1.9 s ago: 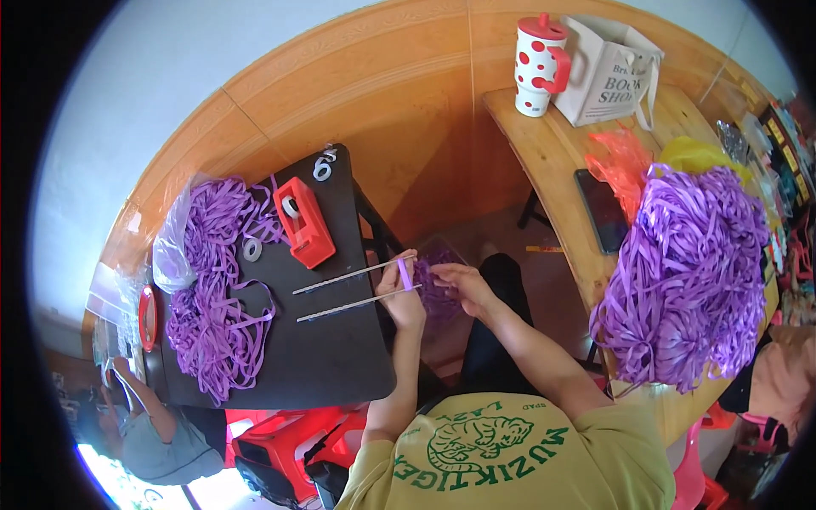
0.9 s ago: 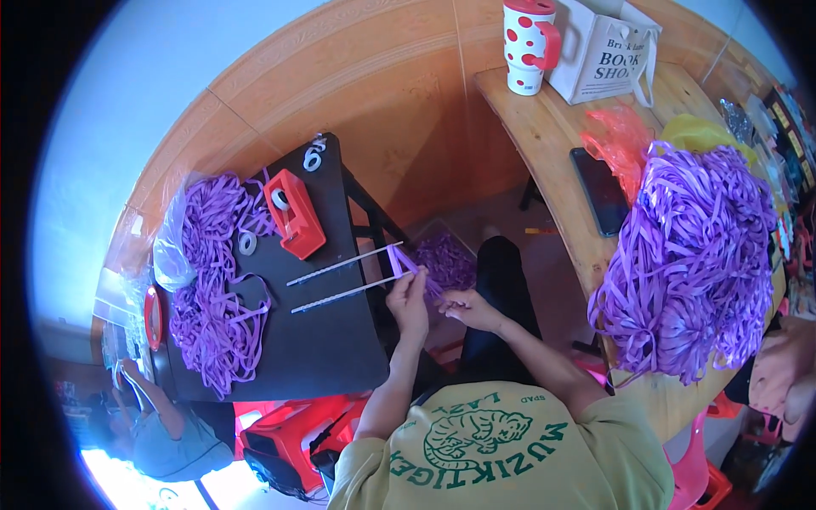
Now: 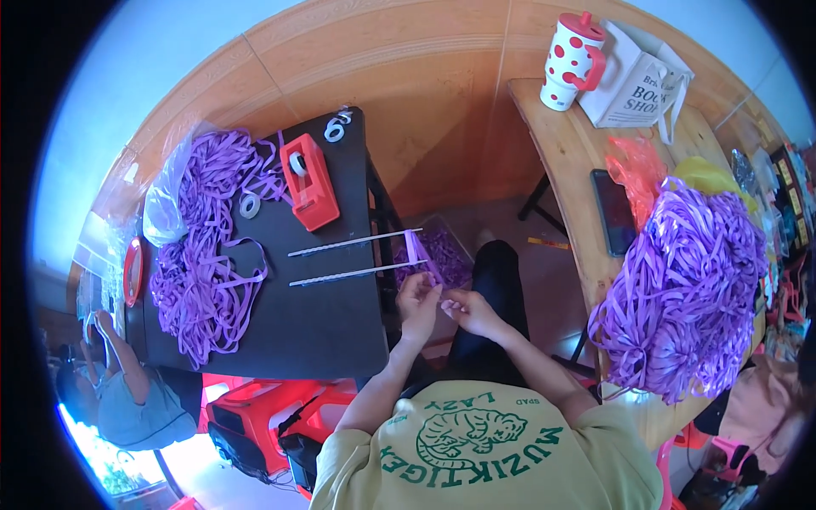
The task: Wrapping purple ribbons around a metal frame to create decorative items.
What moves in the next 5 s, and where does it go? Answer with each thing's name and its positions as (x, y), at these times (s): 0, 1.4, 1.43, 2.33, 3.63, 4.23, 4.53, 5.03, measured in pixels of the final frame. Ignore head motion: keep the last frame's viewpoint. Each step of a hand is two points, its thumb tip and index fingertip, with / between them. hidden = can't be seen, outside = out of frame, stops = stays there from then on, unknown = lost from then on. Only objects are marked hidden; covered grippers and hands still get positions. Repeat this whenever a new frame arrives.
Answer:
purple ribbon strip: (418, 252) (416, 246) (415, 245) (459, 263) (434, 283) (429, 272) (468, 295) (464, 285)
left hand: (439, 287)/(431, 277) (439, 292)/(443, 286) (440, 292)/(444, 286) (457, 287)/(442, 256) (370, 297)/(374, 296) (353, 317)/(354, 304) (464, 320)/(464, 298) (473, 320)/(471, 320)
right hand: (452, 311)/(443, 299) (440, 252)/(431, 241) (438, 249)/(428, 239) (449, 264)/(443, 261) (500, 276)/(492, 267) (506, 267)/(502, 257) (480, 292)/(480, 284) (475, 275)/(473, 262)

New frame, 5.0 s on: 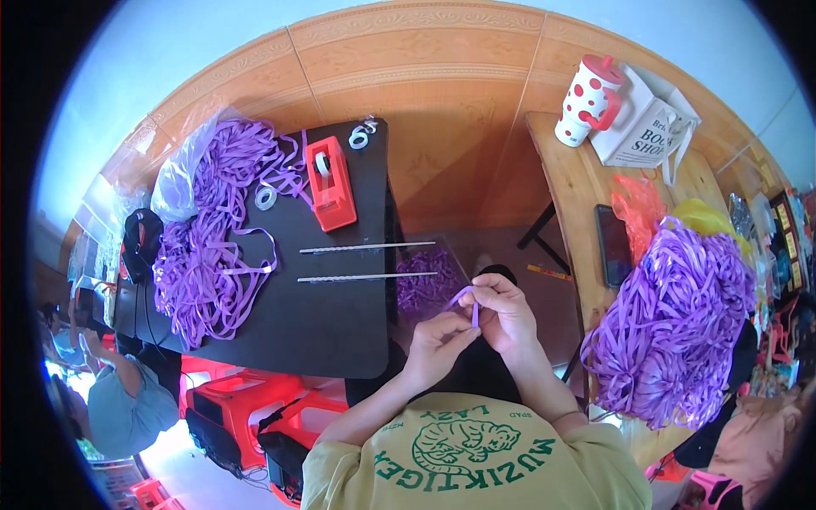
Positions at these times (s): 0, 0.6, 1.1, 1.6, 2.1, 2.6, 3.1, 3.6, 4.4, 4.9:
purple ribbon strip: (469, 301) (468, 294) (476, 305) (479, 314) (494, 309) (487, 307) (476, 290) (476, 323) (467, 324) (470, 334)
left hand: (474, 336)/(471, 335) (445, 376)/(445, 374) (438, 349)/(440, 335) (440, 347)/(444, 329) (445, 345)/(451, 345) (443, 355)/(448, 346) (473, 324)/(468, 296) (471, 322)/(478, 321) (467, 337)/(474, 338) (469, 341)/(470, 337)
right hand: (480, 292)/(480, 280) (499, 246)/(502, 239) (511, 257)/(509, 248) (520, 265)/(517, 254) (552, 247)/(549, 235) (548, 247)/(545, 237) (495, 291)/(491, 281) (488, 309)/(480, 304) (478, 333)/(475, 327) (477, 335)/(477, 330)

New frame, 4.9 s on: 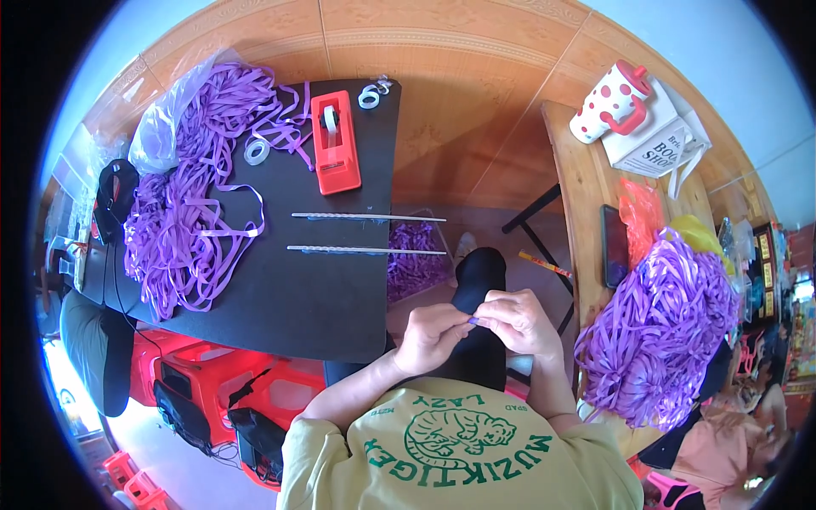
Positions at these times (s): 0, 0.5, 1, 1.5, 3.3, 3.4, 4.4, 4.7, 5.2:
purple ribbon strip: (473, 320) (481, 310) (476, 317) (471, 282) (419, 272) (419, 275) (425, 244) (426, 238) (427, 234)
left hand: (470, 327)/(472, 322) (469, 317)/(471, 310) (464, 317)/(475, 318) (464, 302)/(466, 296) (425, 254)/(424, 248) (424, 255)/(424, 249) (427, 268)/(425, 261) stops
right hand: (481, 321)/(482, 316) (491, 302)/(485, 285) (494, 299)/(489, 287) (478, 269)/(472, 257) (404, 311)/(397, 316) (403, 315)/(395, 318) (439, 280)/(435, 261) (432, 256)/(430, 246) (429, 255)/(430, 247)

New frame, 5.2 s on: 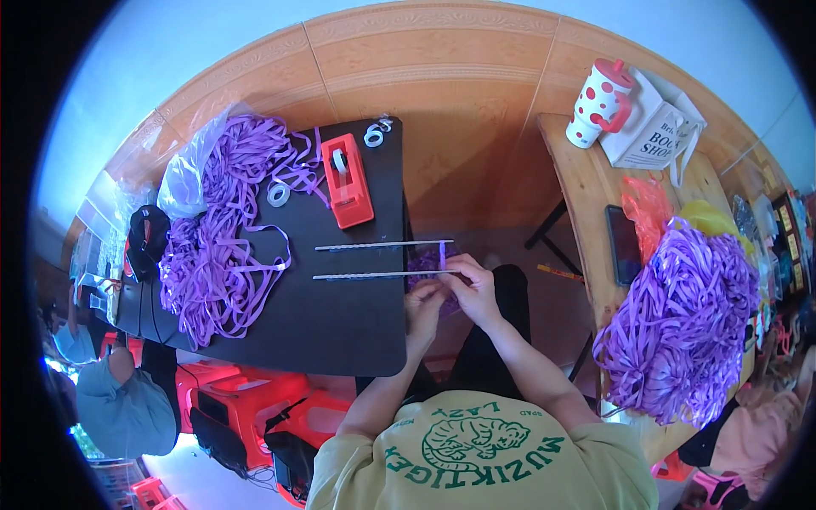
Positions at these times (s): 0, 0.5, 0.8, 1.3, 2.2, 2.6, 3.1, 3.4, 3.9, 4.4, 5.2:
purple ribbon strip: (442, 258) (446, 276) (445, 304) (443, 297) (445, 303) (444, 303) (441, 298) (443, 300) (442, 302) (443, 298) (445, 259)
left hand: (445, 290)/(446, 284) (451, 319)/(451, 319) (441, 368)/(444, 366) (446, 367)/(446, 342) (434, 372)/(433, 351) (432, 371)/(431, 357) (432, 368)/(434, 364) (431, 369)/(434, 365) (437, 374)/(440, 371) (438, 375)/(444, 372) (443, 298)/(428, 275)
right hand: (445, 276)/(445, 269) (445, 294)/(442, 291) (445, 289)/(444, 291) (439, 296)/(442, 301) (444, 292)/(448, 296) (443, 292)/(446, 296) (440, 309)/(436, 307) (443, 357)/(440, 353) (436, 331)/(436, 328) (439, 273)/(438, 271) (445, 276)/(453, 263)

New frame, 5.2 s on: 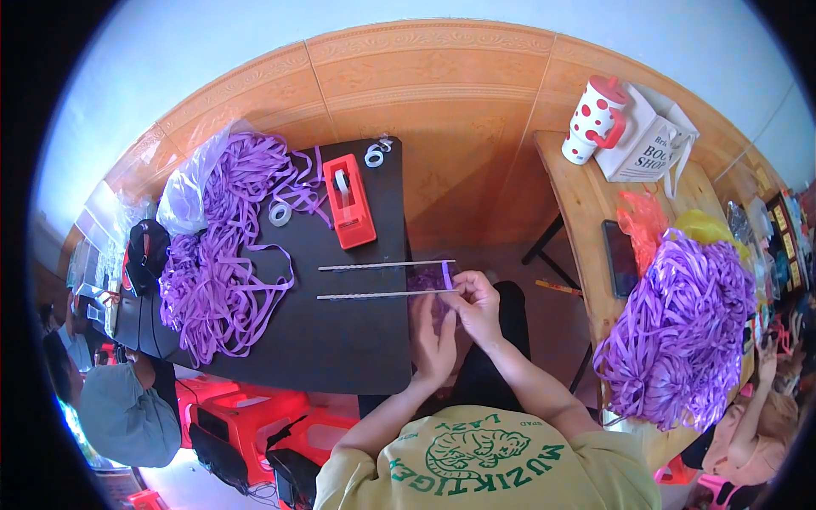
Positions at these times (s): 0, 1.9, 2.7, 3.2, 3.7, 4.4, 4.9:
purple ribbon strip: (447, 277) (454, 306) (451, 307) (451, 307) (450, 304) (450, 298) (451, 291)
left hand: (446, 315)/(431, 293) (455, 331)/(462, 332) (460, 336)/(463, 341) (452, 339)/(455, 345) (453, 346)/(459, 347) (445, 336)/(447, 328) (456, 320)/(461, 320)
right hand: (447, 294)/(455, 281) (460, 317)/(458, 303) (459, 316)/(460, 302) (459, 318)/(460, 304) (457, 326)/(456, 307) (455, 331)/(461, 311) (458, 332)/(466, 312)

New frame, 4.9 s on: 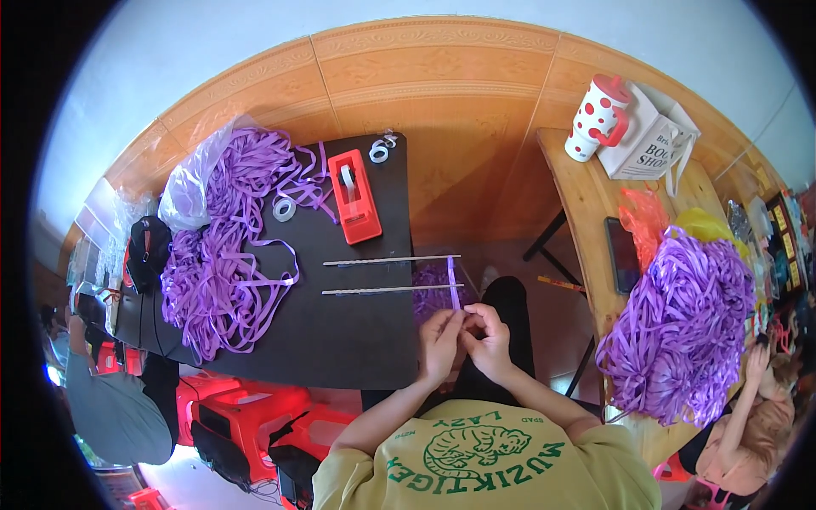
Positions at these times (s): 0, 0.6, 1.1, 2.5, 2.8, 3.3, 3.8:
purple ribbon strip: (454, 287) (454, 290) (452, 293) (450, 260) (451, 252) (446, 258) (444, 273)
left hand: (459, 315)/(464, 315) (459, 320)/(468, 323) (458, 333)/(469, 336) (449, 293)/(452, 284) (455, 290)/(457, 281) (446, 286)/(435, 267) (448, 267)/(449, 257)
right hand: (460, 328)/(468, 308) (481, 319)/(480, 306) (461, 327)/(453, 309) (443, 224)/(445, 228) (437, 216)/(447, 223) (431, 236)/(445, 244) (458, 274)/(457, 275)

